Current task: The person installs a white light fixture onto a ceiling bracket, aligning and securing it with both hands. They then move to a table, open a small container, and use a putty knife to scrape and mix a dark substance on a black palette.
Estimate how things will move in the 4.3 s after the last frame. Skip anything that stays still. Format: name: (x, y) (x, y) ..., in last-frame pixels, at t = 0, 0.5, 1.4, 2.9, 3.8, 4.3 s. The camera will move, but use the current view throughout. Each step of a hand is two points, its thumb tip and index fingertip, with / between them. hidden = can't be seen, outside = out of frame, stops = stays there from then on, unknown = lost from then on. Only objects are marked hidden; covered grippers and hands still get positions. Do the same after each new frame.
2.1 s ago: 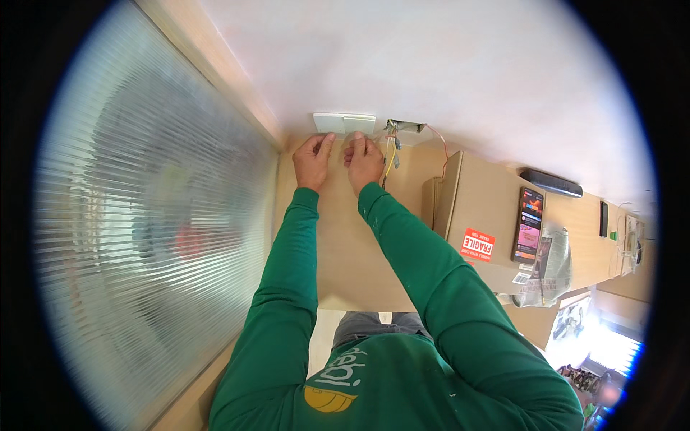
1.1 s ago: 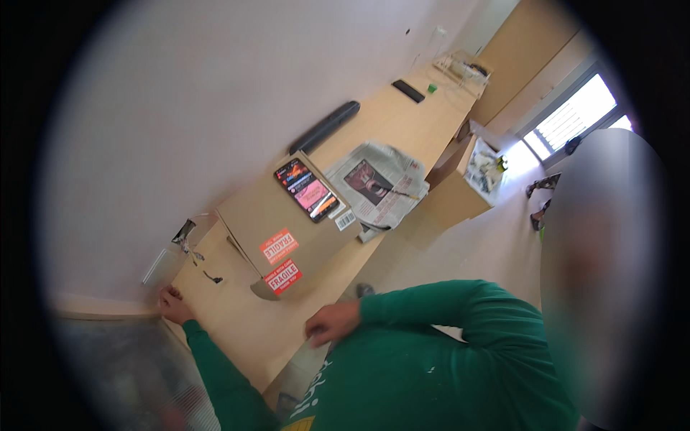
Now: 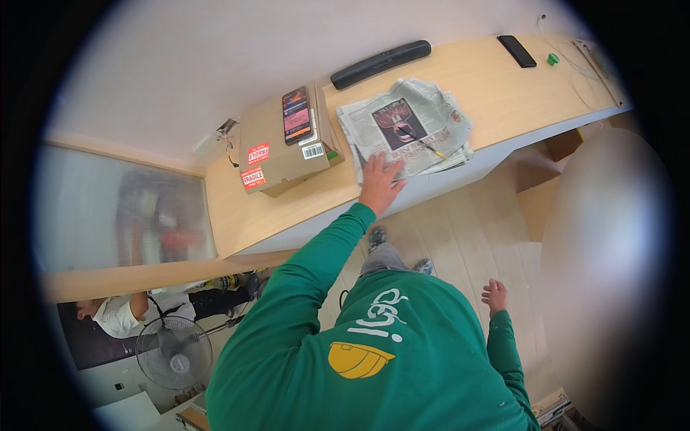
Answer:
cardboard box with red fragile stickers: (280, 145) (281, 147) (290, 151) (301, 184) (241, 201) (232, 204)
smartphone with lit screen: (296, 115) (296, 115) (300, 118) (310, 150) (221, 177) (207, 188)
left hand: (405, 184)/(401, 160) (240, 154)/(232, 160) (253, 178)/(264, 176) (265, 230)/(279, 221) (241, 243)/(247, 234) (294, 230)/(304, 225)
right hand: (489, 280)/(486, 282) (491, 269)/(492, 271) (318, 125)/(330, 113) (347, 165)/(349, 153) (235, 166)/(240, 163) (455, 112)/(473, 96)

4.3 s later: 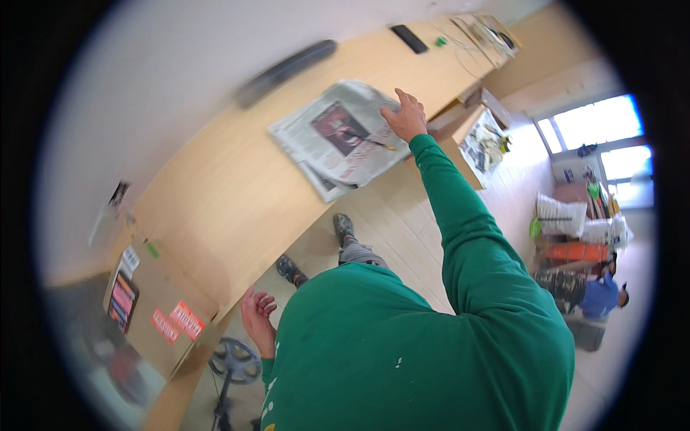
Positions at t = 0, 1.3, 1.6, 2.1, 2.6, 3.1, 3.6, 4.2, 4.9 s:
wide dark scraper with white putty: hidden (487, 159) (487, 159) (478, 163) (480, 152) (473, 162) (468, 164) (478, 161) (478, 161)
small blue putty-stained scraper: hidden (489, 160) (489, 160) (485, 163) (500, 171) (479, 169) (478, 166) (492, 154) (492, 153)
left hand: (246, 298)/(248, 287) (425, 187)/(426, 179) (471, 176)/(476, 170) (467, 161)/(469, 156) (469, 156)/(466, 157) (460, 169)/(458, 176) (454, 177)/(455, 182) (453, 177)/(442, 181) (439, 185)/(428, 186)
right hand: (375, 112)/(387, 93) (463, 215)/(464, 216) (483, 168)/(485, 164) (477, 168)/(480, 164) (491, 177)/(489, 178) (470, 173)/(466, 174) (469, 170)/(466, 171) (482, 165)/(480, 168) (483, 237)/(472, 244)

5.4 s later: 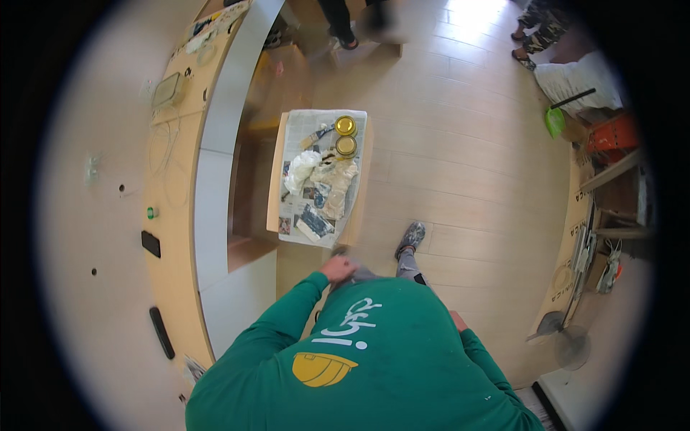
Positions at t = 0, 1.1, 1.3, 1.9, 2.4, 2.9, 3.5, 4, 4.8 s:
black paint-spattered zip pouch: outside outside outside outside (373, 144) (374, 274) (295, 350) (240, 319) (159, 220)
left hand: (360, 264)/(350, 269) (326, 153)/(329, 156) (350, 125)/(353, 129) (324, 61)/(322, 72) (375, 170)/(369, 170) (375, 296)/(368, 285) (293, 340)/(294, 324) (242, 298)/(254, 285) (170, 228)/(163, 219)
right hand: (440, 305)/(440, 317) (288, 12)/(293, 8) outside outside (359, 112)/(357, 129) (360, 241)/(367, 230) (265, 323)/(272, 321) (223, 285)/(230, 283) (177, 196)/(179, 201)

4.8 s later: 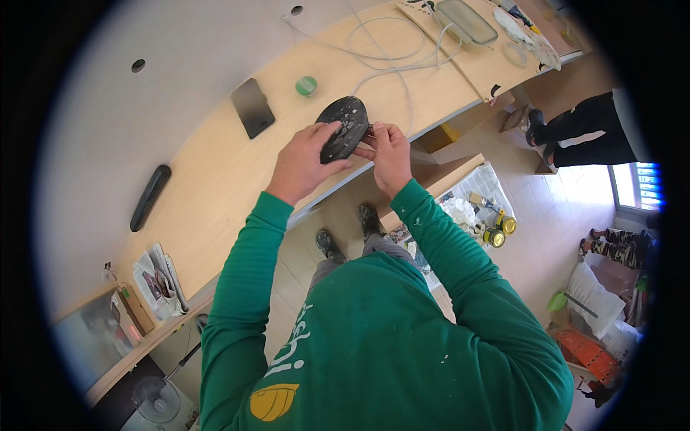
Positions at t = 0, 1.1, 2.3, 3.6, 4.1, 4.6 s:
black paint-spattered zip pouch: (342, 129) (304, 153) (324, 139) (332, 137) (349, 133) (337, 140)
small gray metal scraper: hidden hidden (328, 152) (378, 188) (344, 177) (339, 187)
left hand: (337, 150)/(336, 127) (290, 169)/(298, 169) (306, 168)/(311, 172) (349, 174)/(342, 154) (333, 151)/(339, 121) (325, 161)/(339, 131)
right hand: (378, 123)/(369, 127) (338, 125)/(344, 126) (344, 117)/(350, 114) (379, 166)/(380, 168) (346, 159)/(349, 156) (342, 172)/(346, 181)

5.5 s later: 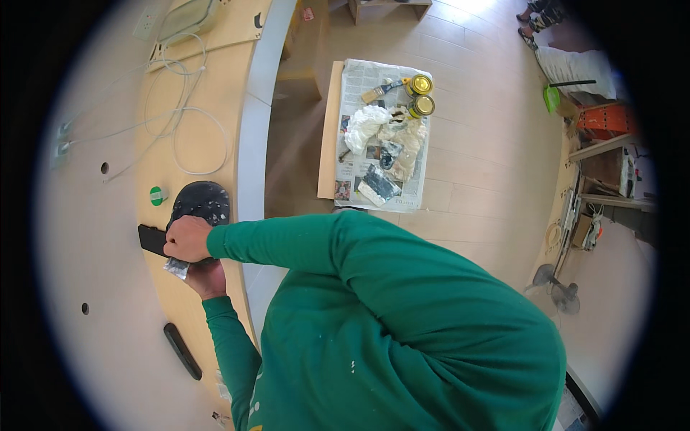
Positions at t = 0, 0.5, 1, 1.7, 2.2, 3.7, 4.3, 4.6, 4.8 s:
small blue putty-stained scraper: (387, 158) (387, 158) (387, 158) (383, 193) (381, 191) (380, 193) (379, 191) (388, 200) (382, 189)
small gray metal scraper: (177, 266) (368, 191) (384, 159) (395, 195) (389, 200) (389, 194) (386, 184) (395, 195) (389, 187)
left hand: (179, 254)/(186, 237) (182, 242)/(184, 237) (349, 231)/(345, 224) (380, 196)/(386, 203) (383, 200)/(389, 210) (384, 198)/(391, 209) (386, 198)/(391, 208) (388, 201)/(394, 212) (388, 202)/(394, 213)
right hand: (170, 247)/(178, 246) (370, 181)/(370, 189) (390, 152)/(397, 157) (396, 190)/(396, 196) (390, 198)/(390, 206) (388, 195)/(391, 196) (388, 187)/(389, 189) (394, 194)/(393, 201) (389, 195)/(391, 198)

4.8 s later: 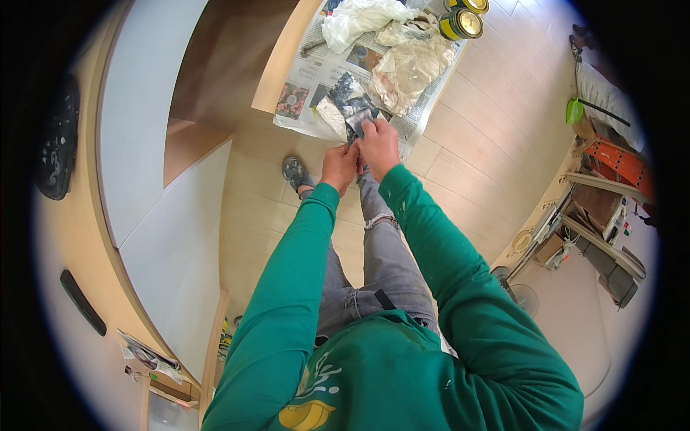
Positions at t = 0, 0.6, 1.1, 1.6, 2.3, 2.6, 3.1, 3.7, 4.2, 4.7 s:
small blue putty-stained scraper: (354, 121) (349, 120) (352, 111) (347, 110) (352, 103) (354, 117) (341, 121) (341, 128) (347, 125) (350, 117)
small gray metal scraper: (363, 123) (358, 121) (354, 121) (354, 121) (358, 107) (374, 124) (357, 118) (356, 117) (361, 113) (370, 105)
left hand: (356, 144)/(360, 162) (352, 140)/(356, 159) (352, 139)/(358, 155) (352, 144)/(357, 155) (357, 143)/(361, 152) (352, 131)/(347, 155) (329, 134)/(325, 154) (330, 132)/(326, 153) (337, 129)/(331, 148) (338, 132)/(341, 150)
right hand: (361, 133)/(361, 139) (358, 123)/(354, 134) (353, 125)/(355, 133) (354, 121)/(355, 126) (355, 109)/(354, 117) (373, 117)/(369, 124) (360, 114)/(355, 126) (364, 115)/(358, 125) (362, 107)/(361, 114) (376, 99)/(370, 108)

